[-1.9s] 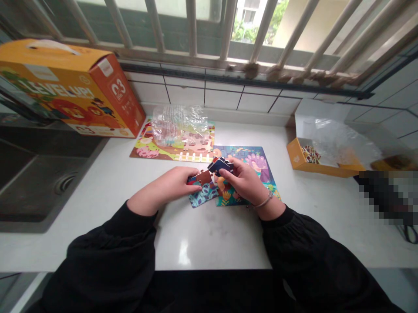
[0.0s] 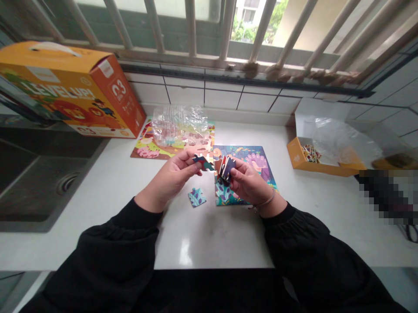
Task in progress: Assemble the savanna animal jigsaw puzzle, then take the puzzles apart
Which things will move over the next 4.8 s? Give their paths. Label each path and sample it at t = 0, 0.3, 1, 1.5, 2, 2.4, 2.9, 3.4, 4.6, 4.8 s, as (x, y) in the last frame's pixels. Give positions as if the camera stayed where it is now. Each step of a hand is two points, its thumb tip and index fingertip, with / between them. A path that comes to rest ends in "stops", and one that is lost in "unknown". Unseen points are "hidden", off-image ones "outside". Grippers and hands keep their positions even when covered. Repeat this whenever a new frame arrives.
stack of jigsaw pieces: (226, 169) (224, 162) (221, 166) (222, 165) (222, 162) (223, 162) (226, 160) (230, 157) (214, 172) (215, 172)
teal and red jigsaw pieces: (204, 163) (208, 166) (211, 173) (211, 175) (211, 173) (211, 171) (210, 171) (209, 171) hidden hidden
left hand: (204, 166)/(200, 162) (211, 165)/(209, 165) (218, 180)/(214, 170) (215, 183)/(203, 188) (210, 177)/(210, 180) (210, 174)/(210, 175) (214, 173)/(217, 173) (211, 173)/(213, 172) (209, 178)/(212, 171) (208, 179)/(212, 170)
right hand: (230, 171)/(223, 166) (225, 163)/(223, 159) (222, 167)/(220, 163) (225, 164)/(221, 160) (225, 163)/(222, 158) (226, 163)/(223, 158) (230, 158)/(226, 156) (233, 155)/(232, 153) (217, 180)/(213, 171) (217, 181)/(213, 167)

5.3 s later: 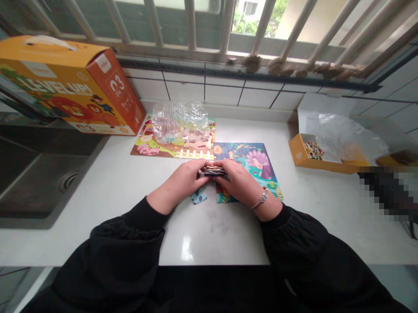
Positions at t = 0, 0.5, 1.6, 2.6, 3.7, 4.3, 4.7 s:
stack of jigsaw pieces: (214, 170) (219, 168) (223, 188) (221, 188) (222, 181) (237, 152) (237, 152)
left hand: (208, 177)/(214, 170) (198, 204)/(195, 187) (219, 161)/(217, 142) (218, 156)/(214, 156) (227, 156)/(223, 155) (227, 166)/(220, 159) (227, 169)/(221, 163)
right hand: (215, 177)/(211, 168) (214, 176)/(215, 169) (225, 197)/(218, 183) (223, 199)/(218, 186) (225, 193)/(219, 180) (239, 150)/(237, 149) (239, 150)/(238, 149)

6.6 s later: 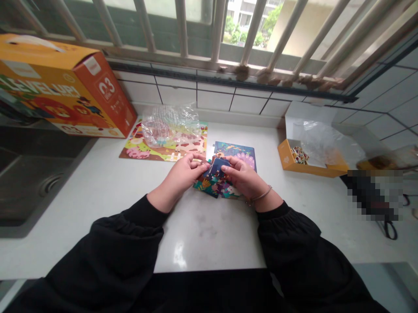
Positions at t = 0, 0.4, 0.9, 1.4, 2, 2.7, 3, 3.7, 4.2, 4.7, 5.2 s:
stack of jigsaw pieces: (218, 166) (217, 166) (225, 156) (226, 157) (226, 159) (223, 159) (216, 162) (204, 168) (196, 169) stops
left hand: (213, 166)/(205, 162) (213, 162)/(206, 162) (215, 169)/(213, 167) (216, 172)/(217, 170) (215, 172)/(217, 173) (213, 168)/(212, 164) (213, 171)/(211, 159) (209, 177)/(210, 166) (202, 177)/(200, 170) (201, 177)/(202, 165) (203, 179)/(202, 170)
right hand: (220, 167)/(217, 162) (217, 170)/(219, 163) (230, 154)/(230, 152) (233, 152)/(228, 151) (233, 153)/(226, 151) (228, 156)/(227, 151) (218, 167)/(221, 153) (223, 165)/(224, 156) (219, 162)/(218, 158) (212, 173)/(213, 167) (204, 174)/(203, 175)

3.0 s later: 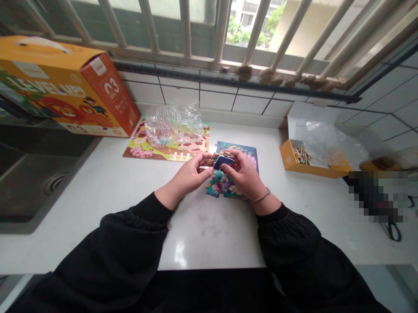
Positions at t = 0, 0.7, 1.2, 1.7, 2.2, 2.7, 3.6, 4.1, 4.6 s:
stack of jigsaw pieces: (219, 162) (206, 167) (199, 168) (199, 167) (199, 167) (200, 167) (200, 171) (205, 176) (205, 177)
left hand: (216, 171)/(214, 159) (212, 176)/(213, 166) (205, 176)/(202, 169) (204, 177)/(205, 164) (205, 179)/(204, 169) (205, 178)/(203, 170) (205, 179)/(201, 173) (209, 189)/(211, 175) (210, 190)/(212, 177)
right hand: (221, 166)/(224, 153) (226, 165)/(226, 156) (221, 162)/(221, 158) (215, 172)/(216, 166) (207, 174)/(206, 175) (213, 201)/(215, 191) (237, 157)/(240, 153) (246, 152)/(254, 146) (246, 152)/(248, 148)

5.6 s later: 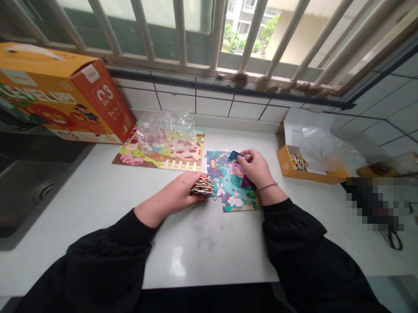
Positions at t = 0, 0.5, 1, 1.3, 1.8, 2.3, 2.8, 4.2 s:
stack of jigsaw pieces: (202, 186) (203, 186) (203, 186) (203, 187) (191, 169) (187, 168) (188, 168) (190, 170)
blue rabbit jigsaw puzzle: (234, 182) (233, 182) (233, 185) (233, 188) (233, 174) (231, 186) (231, 190) (231, 190)
dark blue jigsaw pieces: (235, 156) (232, 155) (223, 157) (222, 156) (242, 137) (235, 145) (234, 154) (229, 160)
left hand: (208, 197)/(210, 185) (208, 198)/(210, 184) (208, 199)/(210, 184) (208, 199)/(210, 185) (202, 174)/(197, 165) (198, 168)/(192, 167) (198, 170)/(194, 165) (203, 175)/(196, 166)
right hand: (237, 158)/(239, 157) (229, 161)/(231, 150) (223, 163)/(219, 146) (220, 160)/(223, 159) (243, 133)/(241, 137) (234, 142)/(237, 145) (230, 153)/(237, 154) (228, 155)/(228, 149)

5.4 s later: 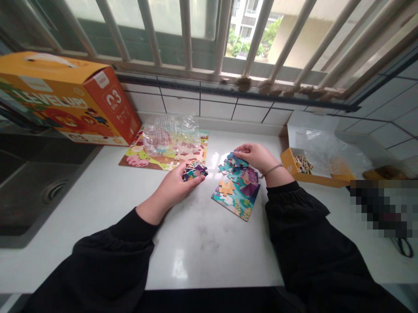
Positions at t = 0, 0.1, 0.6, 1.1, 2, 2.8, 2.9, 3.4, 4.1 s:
blue rabbit jigsaw puzzle: (236, 193) (236, 193) (236, 193) (237, 196) (228, 217) (228, 217) (228, 217) (227, 215) (227, 188)
purple jigsaw pieces: hidden hidden hidden (250, 180) (248, 201) (260, 183) (261, 182) (253, 180) hidden
right hand: (232, 156)/(235, 156) (235, 156)/(238, 154) (228, 195)/(223, 191) (256, 170)/(257, 166) (239, 208)/(237, 197) (250, 183)/(257, 181) (249, 180)/(257, 180) (228, 222)/(236, 200) (230, 184)/(237, 183)

